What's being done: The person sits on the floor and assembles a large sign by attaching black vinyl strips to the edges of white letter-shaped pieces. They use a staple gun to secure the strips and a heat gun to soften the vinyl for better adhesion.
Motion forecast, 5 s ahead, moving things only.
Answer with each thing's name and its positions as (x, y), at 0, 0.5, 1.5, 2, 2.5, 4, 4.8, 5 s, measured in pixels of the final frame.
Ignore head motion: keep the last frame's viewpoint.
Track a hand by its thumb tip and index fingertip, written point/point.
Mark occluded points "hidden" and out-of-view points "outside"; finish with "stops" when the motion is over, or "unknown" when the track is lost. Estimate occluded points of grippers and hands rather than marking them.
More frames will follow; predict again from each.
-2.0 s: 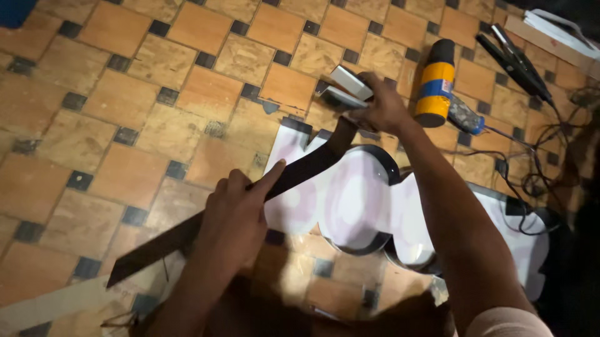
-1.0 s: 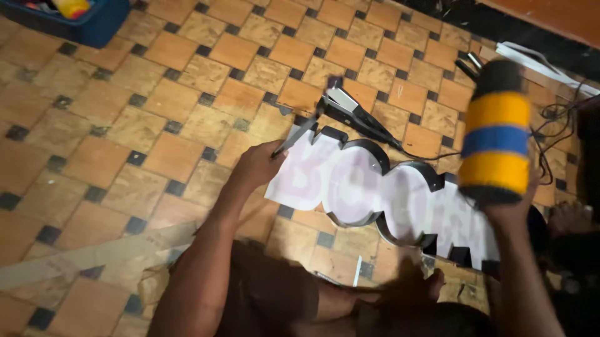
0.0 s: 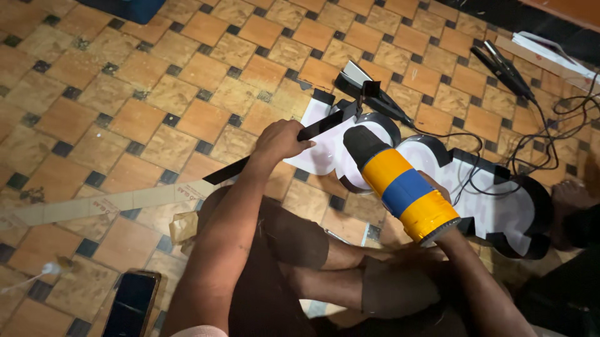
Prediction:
left hand: (313, 147)/(301, 142) (313, 152)/(303, 144) (311, 154)/(299, 145) stops
right hand: (410, 191)/(407, 178) (409, 192)/(406, 180) (411, 188)/(409, 177) (405, 196)/(408, 180) (409, 192)/(408, 177) (399, 206)/(405, 178) stops

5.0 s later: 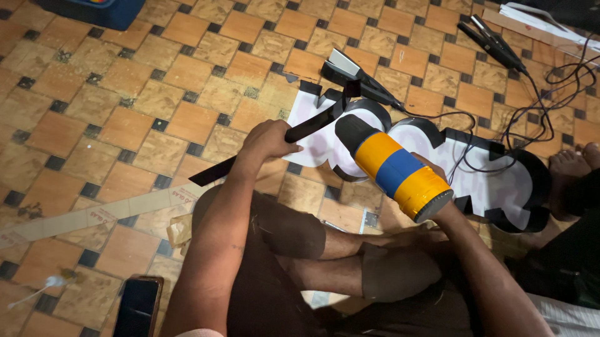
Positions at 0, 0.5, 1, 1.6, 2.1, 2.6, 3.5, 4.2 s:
yellow and blue heat gun: (397, 171) (407, 165) (408, 164) (409, 163) (409, 162) (410, 161) (454, 149) (462, 147)
right hand: (396, 193)/(400, 161) (407, 192)/(405, 175) (407, 191)/(406, 175) (410, 191)/(409, 173) (409, 190)/(407, 174) (412, 188)/(409, 173) (431, 174)/(434, 165) (433, 171)/(435, 162)

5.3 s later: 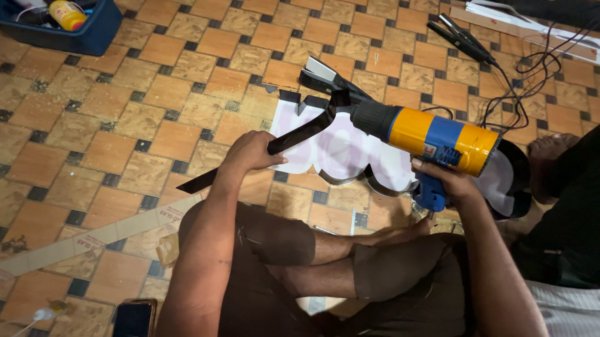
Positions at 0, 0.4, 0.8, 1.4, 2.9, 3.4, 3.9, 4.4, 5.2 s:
glossy black strip: (268, 149) (268, 148) (268, 149) (262, 143) (242, 141) (244, 132) stops
yellow and blue heat gun: (440, 140) (438, 141) (440, 141) (437, 142) (403, 154) (403, 152) (406, 150) (406, 153) (413, 144)
left hand: (284, 163)/(275, 153) (284, 164)/(273, 155) (283, 165)/(274, 154) (277, 152)/(270, 141) (265, 148)/(264, 126) (263, 140)/(272, 119) stops
right hand: (418, 165)/(418, 157) (416, 166)/(418, 160) (417, 167)/(420, 157) (415, 168)/(416, 160) (394, 182)/(400, 170) (393, 180)/(401, 169) (394, 178)/(402, 169) (394, 179)/(400, 168) (397, 170)/(404, 163)

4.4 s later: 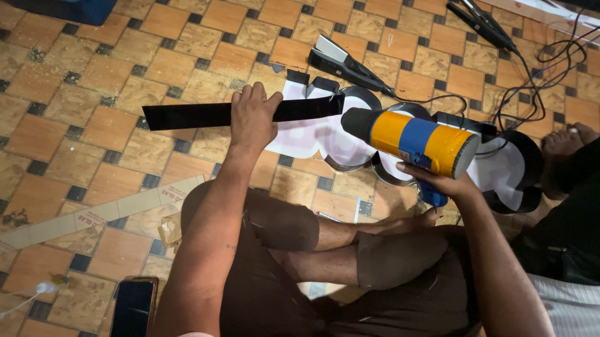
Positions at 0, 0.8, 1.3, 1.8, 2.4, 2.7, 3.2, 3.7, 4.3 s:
yellow and blue heat gun: (416, 141) (424, 133) (424, 133) (418, 138) (420, 139) (421, 139) (432, 132) stops
right hand: (402, 168)/(409, 157) (406, 159)/(414, 152) (405, 159)/(412, 153) (404, 166)/(409, 155) (403, 168)/(408, 157) (402, 168)/(407, 158) (410, 161)/(414, 155) stops

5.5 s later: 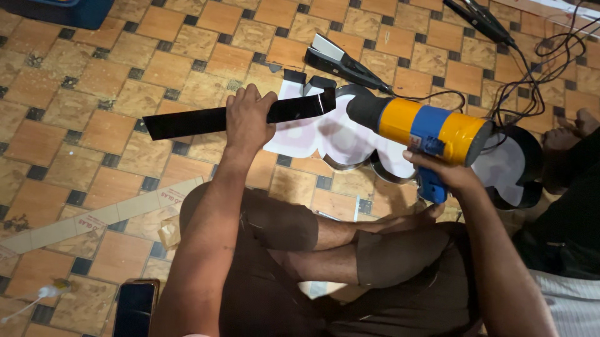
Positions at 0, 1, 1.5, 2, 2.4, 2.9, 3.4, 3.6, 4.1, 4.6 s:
glossy black strip: (246, 116) (249, 104) (239, 110) (242, 110) (270, 125) (277, 130) (250, 132) (237, 136) (212, 140) (236, 148)
yellow and blue heat gun: (427, 129) (429, 138) (421, 138) (419, 131) (416, 134) (425, 139) (412, 126) (402, 132) (403, 149) (423, 143)
left hand: (268, 122)/(275, 102) (269, 106)/(274, 104) (264, 104)/(281, 81) (280, 116)/(292, 89) (299, 136)/(303, 107) (302, 148)/(306, 125) (276, 146)/(270, 128) (264, 151)/(256, 132) (216, 157)/(212, 134) (223, 160)/(227, 136)
right hand: (407, 158)/(411, 152) (415, 167)/(417, 156) (407, 166)/(413, 152) (401, 159)/(408, 150) (401, 163)/(411, 149) (409, 170)/(417, 155) (402, 156)/(415, 145) (393, 161)/(406, 148) (398, 178)/(405, 164) (410, 175)/(420, 173)

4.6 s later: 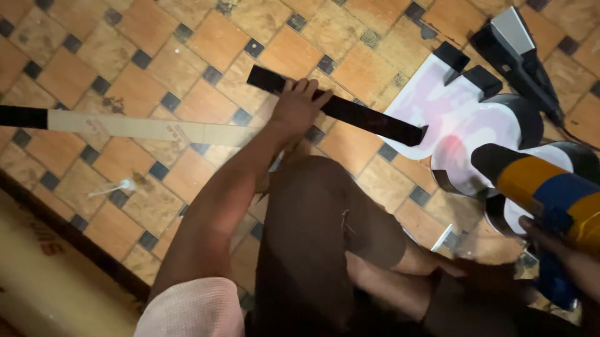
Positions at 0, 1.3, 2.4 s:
glossy black strip: (336, 107) (383, 106) (384, 100)
yellow and blue heat gun: (562, 198) (588, 214) (572, 142)
left hand: (316, 114)/(332, 89) (373, 128)/(391, 106) (369, 123)/(387, 116)
right hand: (521, 227)/(530, 226) (547, 240)/(564, 227) (549, 180)/(565, 173)

